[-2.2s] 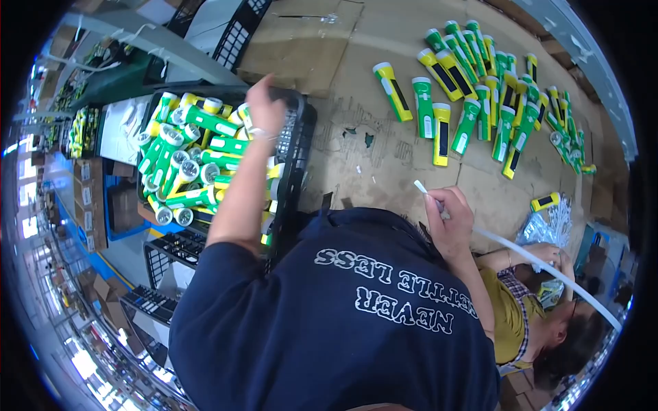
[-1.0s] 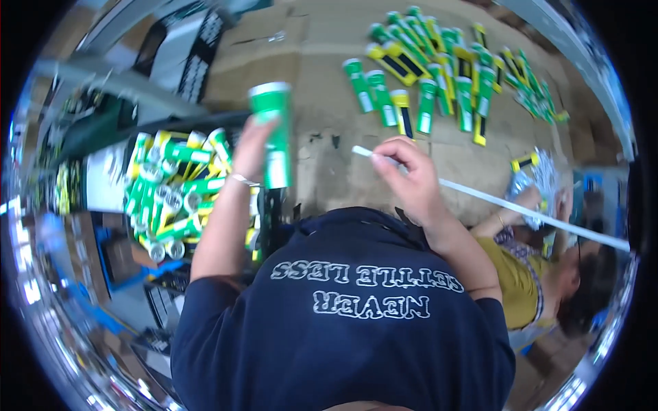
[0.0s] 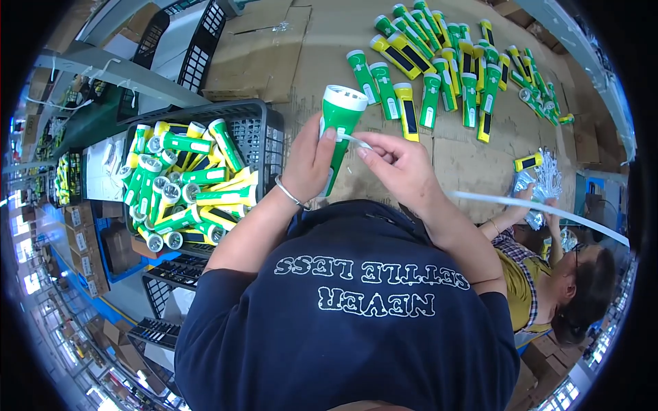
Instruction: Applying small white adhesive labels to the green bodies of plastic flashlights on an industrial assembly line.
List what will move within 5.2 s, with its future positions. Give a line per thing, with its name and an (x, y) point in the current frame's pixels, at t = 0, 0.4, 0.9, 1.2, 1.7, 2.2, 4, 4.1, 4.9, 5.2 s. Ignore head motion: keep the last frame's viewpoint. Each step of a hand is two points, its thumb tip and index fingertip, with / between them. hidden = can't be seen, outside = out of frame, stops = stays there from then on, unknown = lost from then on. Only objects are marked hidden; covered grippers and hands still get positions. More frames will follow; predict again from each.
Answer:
white label backing strip: (504, 200) (499, 190) (500, 216) (505, 201) (494, 173) (491, 180) (485, 191) (486, 193) (473, 191) (482, 195)
green and yellow flashlight: (336, 139) (323, 143) (329, 107) (339, 85) stops
green and yellow flashlight: (227, 146) (227, 146) (227, 146) (207, 134) (224, 134) (318, 130) (317, 87) stops
green and yellow flashlight: (226, 196) (226, 196) (226, 196) (226, 196) (226, 196) (226, 196) (242, 201) (242, 200) (303, 156) (319, 156)
left hand: (330, 132)/(331, 115) (332, 133)/(331, 122) (318, 96)/(321, 107) (237, 115)/(218, 106) (231, 141)/(222, 139) (329, 137)/(325, 103) (234, 212)/(244, 187) (236, 212)/(243, 187) (322, 166)/(305, 130) (328, 166)/(318, 131)
right hand: (361, 156)/(357, 142) (380, 155)/(379, 152) (390, 176)/(394, 176) (398, 175)/(401, 175) (376, 168)/(378, 164) (370, 141)/(370, 139) (367, 164)/(372, 162) (365, 165)/(370, 163) (333, 165)/(335, 158) (339, 161)/(340, 156)

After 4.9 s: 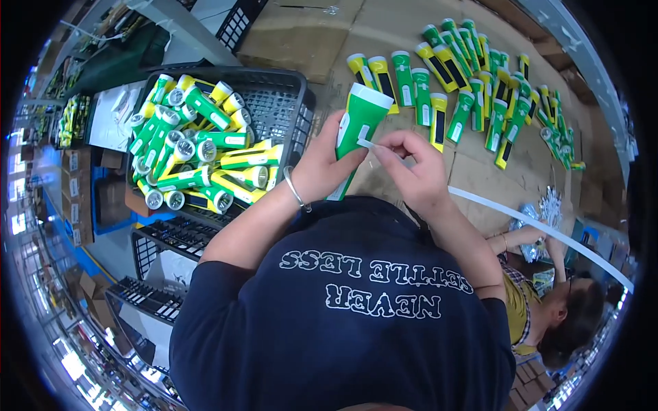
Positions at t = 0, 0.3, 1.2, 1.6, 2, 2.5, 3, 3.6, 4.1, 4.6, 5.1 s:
white label backing strip: (504, 210) (508, 215) (514, 203) (507, 255) (508, 286) (520, 271) (511, 227) (495, 200) (510, 246) (506, 207) (506, 208)
green and yellow flashlight: (383, 82) (383, 82) (383, 82) (383, 82) (425, 77) (451, 56) hidden hidden hidden hidden hidden
green and yellow flashlight: (362, 73) (362, 73) (362, 73) (362, 73) (408, 61) (431, 43) hidden hidden hidden hidden hidden
green and yellow flashlight: (354, 139) (373, 142) (359, 140) (346, 97) (385, 72) (434, 68) hidden hidden hidden hidden hidden
green and yellow flashlight: (404, 78) (404, 78) (404, 78) (404, 78) (404, 78) (460, 46) hidden hidden hidden hidden hidden
green and yellow flashlight: hidden hidden hidden hidden hidden hidden (209, 103) (229, 95) (358, 153) (347, 147) (348, 156)
left hand: (363, 154)/(352, 114) (372, 155)/(367, 119) (365, 131)/(363, 118) (349, 89)/(344, 88) (396, 77)/(371, 70) (439, 82)/(428, 83) (234, 118)/(234, 100) (254, 97)/(239, 84) (362, 170)/(369, 140) (353, 159)/(354, 118) (353, 145)/(360, 128)
right hand: (379, 154)/(381, 148) (384, 153)/(384, 148) (399, 164)/(404, 161) (394, 195)/(395, 196) (418, 205)/(416, 208) (432, 203)/(429, 202) (402, 176)/(402, 172) (378, 160)/(376, 154) (400, 151)/(397, 147) (378, 162)/(381, 155) (377, 159)/(379, 151)

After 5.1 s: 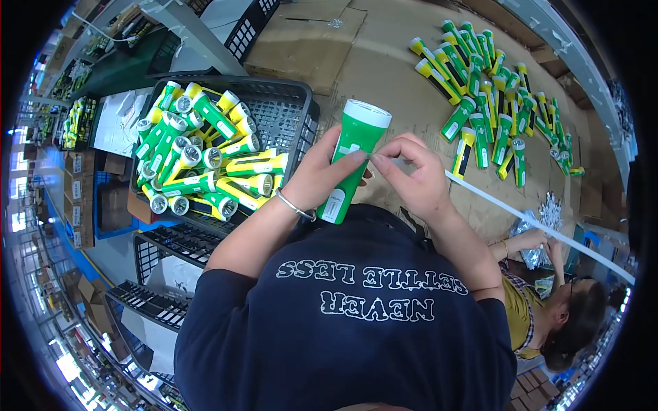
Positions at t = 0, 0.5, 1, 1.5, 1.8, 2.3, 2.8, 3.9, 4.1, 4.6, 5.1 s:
white label backing strip: (504, 207) (516, 223) (516, 230) (502, 209) (491, 192) (504, 209) (511, 212) (499, 208) (501, 211) (503, 221) (506, 217)
green and yellow flashlight: (351, 160) (364, 144) (382, 111) (432, 105) stops
green and yellow flashlight: (257, 165) (257, 165) (257, 165) (262, 163) (292, 135) (353, 140) (360, 143) (417, 106) stops
green and yellow flashlight: hidden hidden hidden hidden hidden (260, 154) (260, 154) (261, 141) (315, 150) (362, 156) (345, 153)
left hand: (356, 150)/(362, 135) (370, 134)/(365, 126) (359, 101)/(352, 89) (267, 170)/(263, 157) (278, 122)/(296, 119) (346, 130)/(355, 120) (366, 125)/(365, 128) (249, 116)/(268, 118) (315, 133)/(330, 131) (363, 142)/(369, 126) (351, 142)/(352, 128)
right hand: (378, 163)/(381, 156) (408, 176)/(412, 173) (433, 194)/(435, 194) (407, 172)/(410, 171) (384, 161)/(385, 157) (386, 154)/(385, 150) (393, 171)/(396, 167) (391, 166)/(392, 163) (375, 160)/(375, 156) (376, 157)/(374, 155) (396, 164)/(396, 153)

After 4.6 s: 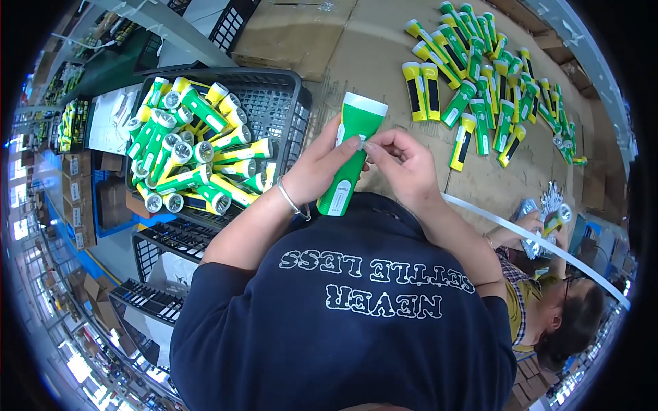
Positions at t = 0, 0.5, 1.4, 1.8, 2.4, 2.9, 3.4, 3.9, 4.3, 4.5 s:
white label backing strip: (503, 222) (506, 217) (508, 222) (504, 208) (493, 196) (507, 190) (502, 194) (517, 242) (512, 179) (513, 196)
green and yellow flashlight: (350, 154) (332, 151) (365, 95) (398, 94) stops
green and yellow flashlight: (244, 152) (244, 152) (244, 152) (244, 151) (280, 135) (330, 147) (354, 150) (357, 102) (379, 89) (379, 89)
left hand: (353, 136)/(360, 117) (341, 135)/(342, 119) (352, 80)/(349, 82) (240, 164)/(249, 147) (269, 112)/(295, 113) (326, 128)/(341, 115) (365, 137)/(367, 133) (352, 86)/(358, 95) (304, 98)/(302, 80) (236, 178)/(248, 164)
right hand: (368, 151)/(366, 148) (390, 157)/(390, 145) (403, 179)/(403, 177) (396, 168)/(396, 167) (372, 151)/(372, 144) (372, 152)/(375, 149) (382, 160)/(385, 156) (412, 180)/(415, 179) (411, 178)/(414, 176) (394, 173)/(397, 171)

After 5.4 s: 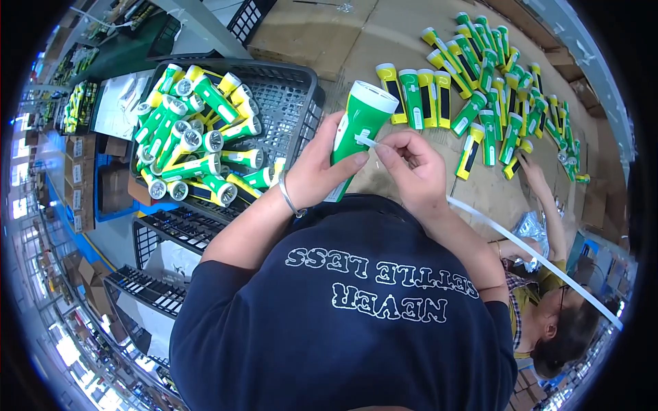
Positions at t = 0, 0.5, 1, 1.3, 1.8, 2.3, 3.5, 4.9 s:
white label backing strip: (504, 231) (507, 210) (509, 211) (518, 232) (515, 244) (496, 225) (505, 228) (498, 203)
green and yellow flashlight: (355, 139) (351, 143) (338, 143) (329, 121) (369, 83) stops
green and yellow flashlight: (236, 130) (236, 130) (236, 130) (236, 130) (236, 130) (250, 139) (349, 157) (394, 81)
green and yellow flashlight: hidden hidden hidden hidden hidden hidden (206, 160) (263, 121)
left hand: (362, 160)/(356, 122) (345, 135)/(352, 120) (351, 134)/(350, 123) (333, 107)/(337, 113) (321, 82)/(320, 65) (262, 148)/(259, 131) (364, 145)/(361, 130) (259, 116)/(253, 103)
right hand: (379, 154)/(379, 150) (371, 162)/(374, 147) (400, 164)/(401, 161) (397, 188)/(399, 183) (425, 196)/(428, 194) (390, 181)/(394, 179) (378, 167)/(382, 162) (366, 155)/(369, 151)

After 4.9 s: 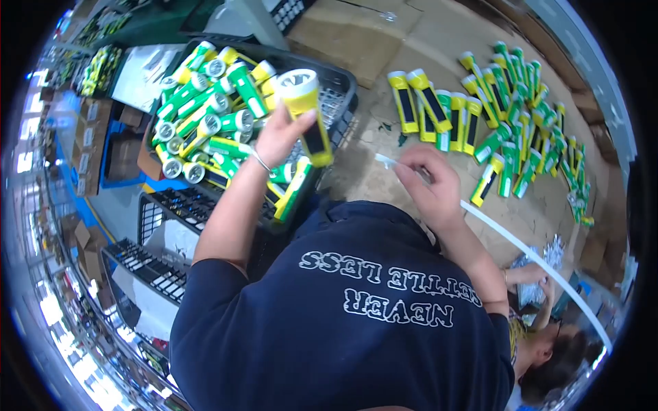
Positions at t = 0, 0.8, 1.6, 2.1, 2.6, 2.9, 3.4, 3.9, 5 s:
white label backing strip: (514, 241) (519, 266) (524, 271) (512, 304) (513, 260) (504, 253) (526, 258) (515, 291) (527, 264)
green and yellow flashlight: (306, 118) (412, 169) (403, 159) (450, 109) (468, 91) stops
green and yellow flashlight: hidden (260, 150) (260, 150) (260, 150) (260, 150) (260, 142) (410, 156) (427, 175) (437, 187)
left hand: (297, 111)/(293, 96) (402, 148)/(416, 138) (410, 151)/(410, 140) (450, 104)/(441, 102) (269, 129)/(277, 118) (270, 149)/(270, 134) (379, 123)/(401, 134) (418, 162)/(420, 146) (423, 170)/(425, 153)
right hand: (402, 173)/(405, 169) (421, 170)/(420, 166) (444, 192)/(445, 188) (446, 224)/(447, 223) (433, 191)/(434, 190) (410, 185)/(411, 182) (439, 183)/(441, 175) (445, 188)/(445, 184) (441, 191)/(442, 188)

